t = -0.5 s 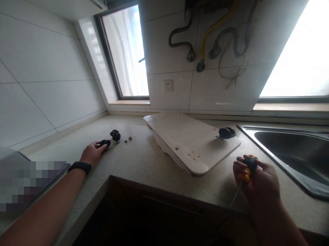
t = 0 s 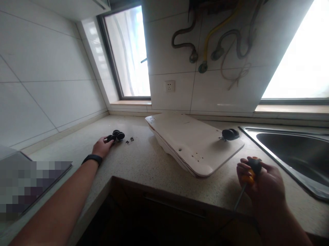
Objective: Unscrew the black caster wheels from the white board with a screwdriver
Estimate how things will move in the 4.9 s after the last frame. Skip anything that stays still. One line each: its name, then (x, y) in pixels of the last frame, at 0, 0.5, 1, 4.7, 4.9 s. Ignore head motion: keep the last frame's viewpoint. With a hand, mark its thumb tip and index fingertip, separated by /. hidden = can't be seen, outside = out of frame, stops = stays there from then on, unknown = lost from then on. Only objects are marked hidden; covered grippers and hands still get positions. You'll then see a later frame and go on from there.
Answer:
orange and black screwdriver: hidden (252, 176) (248, 176) (327, 189) (260, 164)
white board: (194, 142) (194, 142) (191, 141) (174, 150) (174, 149)
black caster wheel: (230, 135) (230, 135) (230, 135) (166, 164) (166, 163)
left hand: (113, 140)/(108, 138) (122, 135)/(127, 136) (198, 164)/(209, 188) (164, 179)/(172, 182) (161, 175)/(160, 208)

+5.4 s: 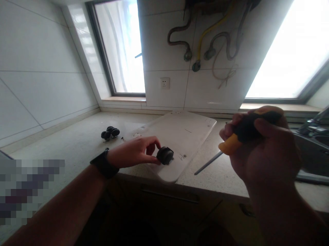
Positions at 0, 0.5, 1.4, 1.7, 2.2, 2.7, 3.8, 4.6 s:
orange and black screwdriver: (240, 137) (238, 143) (184, 128) (178, 131) (172, 120) (173, 122) (171, 120) (171, 128)
black caster wheel: (165, 155) (172, 154) (171, 150) (169, 150) (168, 155) stops
left hand: (161, 162)/(160, 153) (179, 163)/(176, 142) (165, 154)/(167, 141) (164, 148)/(168, 142) (169, 151)/(175, 151) (171, 154)/(177, 152) (172, 152)/(175, 150) (174, 150)/(178, 144)
right hand: (253, 123)/(262, 114) (253, 129)/(261, 121) (189, 108)/(201, 104) (178, 114)/(189, 107) (168, 116)/(178, 107) (167, 116)/(181, 102) (163, 118)/(176, 99) (160, 119)/(181, 105)

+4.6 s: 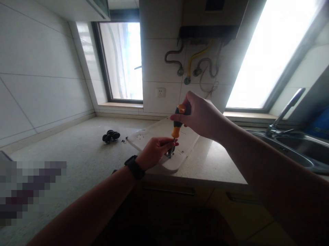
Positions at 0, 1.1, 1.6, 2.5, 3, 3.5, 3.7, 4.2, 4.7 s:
orange and black screwdriver: (177, 125) (176, 120) (177, 113) (174, 115) (175, 117) stops
left hand: (177, 143)/(179, 140) (179, 143)/(172, 144) (177, 141)/(178, 141) (178, 142)/(172, 143) (178, 142)/(178, 141) (178, 141)/(176, 142) (179, 141)/(174, 143) (180, 141)/(173, 143) (178, 140)/(179, 142)
right hand: (170, 119)/(184, 110) (174, 113)/(173, 112) (180, 113)/(168, 98) (168, 111)/(175, 103) (173, 113)/(178, 106) (169, 111)/(173, 106) (171, 110)/(174, 104) (171, 113)/(174, 107) (176, 113)/(171, 106)

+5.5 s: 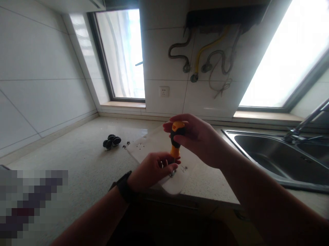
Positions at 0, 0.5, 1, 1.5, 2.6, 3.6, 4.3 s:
orange and black screwdriver: (176, 143) (177, 143) (174, 141) (174, 144) (205, 127) (212, 150) (212, 158)
small dark screw: hidden hidden hidden hidden (165, 156) (120, 145) (121, 146)
left hand: (179, 166)/(180, 160) (181, 164)/(173, 164) (180, 166)/(179, 160) (181, 166)/(171, 165) (164, 155)/(166, 157) (121, 142)/(120, 147) (121, 144)/(122, 146)
right hand: (174, 138)/(172, 122) (172, 144)/(174, 124) (176, 138)/(170, 121) (168, 146)/(170, 123) (215, 117)/(219, 106) (229, 144)/(230, 140) (230, 152)/(230, 145)

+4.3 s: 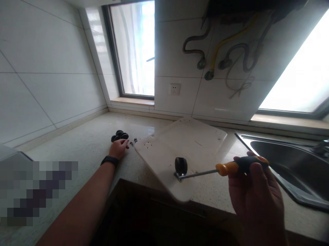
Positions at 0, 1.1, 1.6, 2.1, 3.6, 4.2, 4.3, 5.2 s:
orange and black screwdriver: (231, 167) (237, 174) (239, 175) (241, 164) (188, 137) (181, 135) stops
white board: (181, 151) (181, 151) (181, 151) (181, 151) (177, 145) (175, 142) stops
black caster wheel: (181, 166) (181, 166) (181, 166) (181, 166) (165, 158) stops
left hand: (128, 141)/(129, 142) (127, 147)/(129, 145) (130, 146)/(132, 144) (152, 141)/(154, 141) (168, 191)/(169, 146) stops
right hand: (256, 163)/(254, 154) (260, 168)/(259, 159) (263, 170)/(261, 161) (260, 155)/(268, 143) (189, 131)/(195, 117) (180, 130)/(186, 118) (180, 130)/(186, 118) (182, 128)/(189, 117)

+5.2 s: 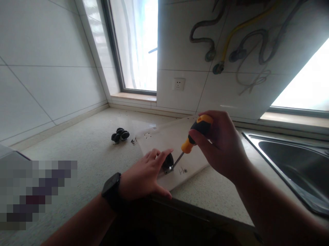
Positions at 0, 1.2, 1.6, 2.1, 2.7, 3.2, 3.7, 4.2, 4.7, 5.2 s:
orange and black screwdriver: (191, 139) (187, 140) (187, 138) (186, 140) (183, 137) (190, 143) (182, 139) (185, 139) (189, 145) (184, 139)
left hand: (173, 201)/(174, 149) (178, 178)/(178, 151) (180, 163)/(184, 158) (182, 161)/(177, 160) (179, 156)/(185, 153) (185, 161)/(178, 160) (187, 160)/(172, 158) (177, 159)/(183, 154) (183, 162)/(182, 161) (184, 161)/(175, 160)
right hand: (190, 133)/(199, 119) (174, 136)/(202, 128) (179, 141)/(191, 129) (187, 130)/(188, 119) (186, 131)/(180, 112) (177, 134)/(185, 122) (190, 129)/(180, 121) (189, 135)/(183, 115) (182, 131)/(182, 117) (178, 137)/(185, 124)

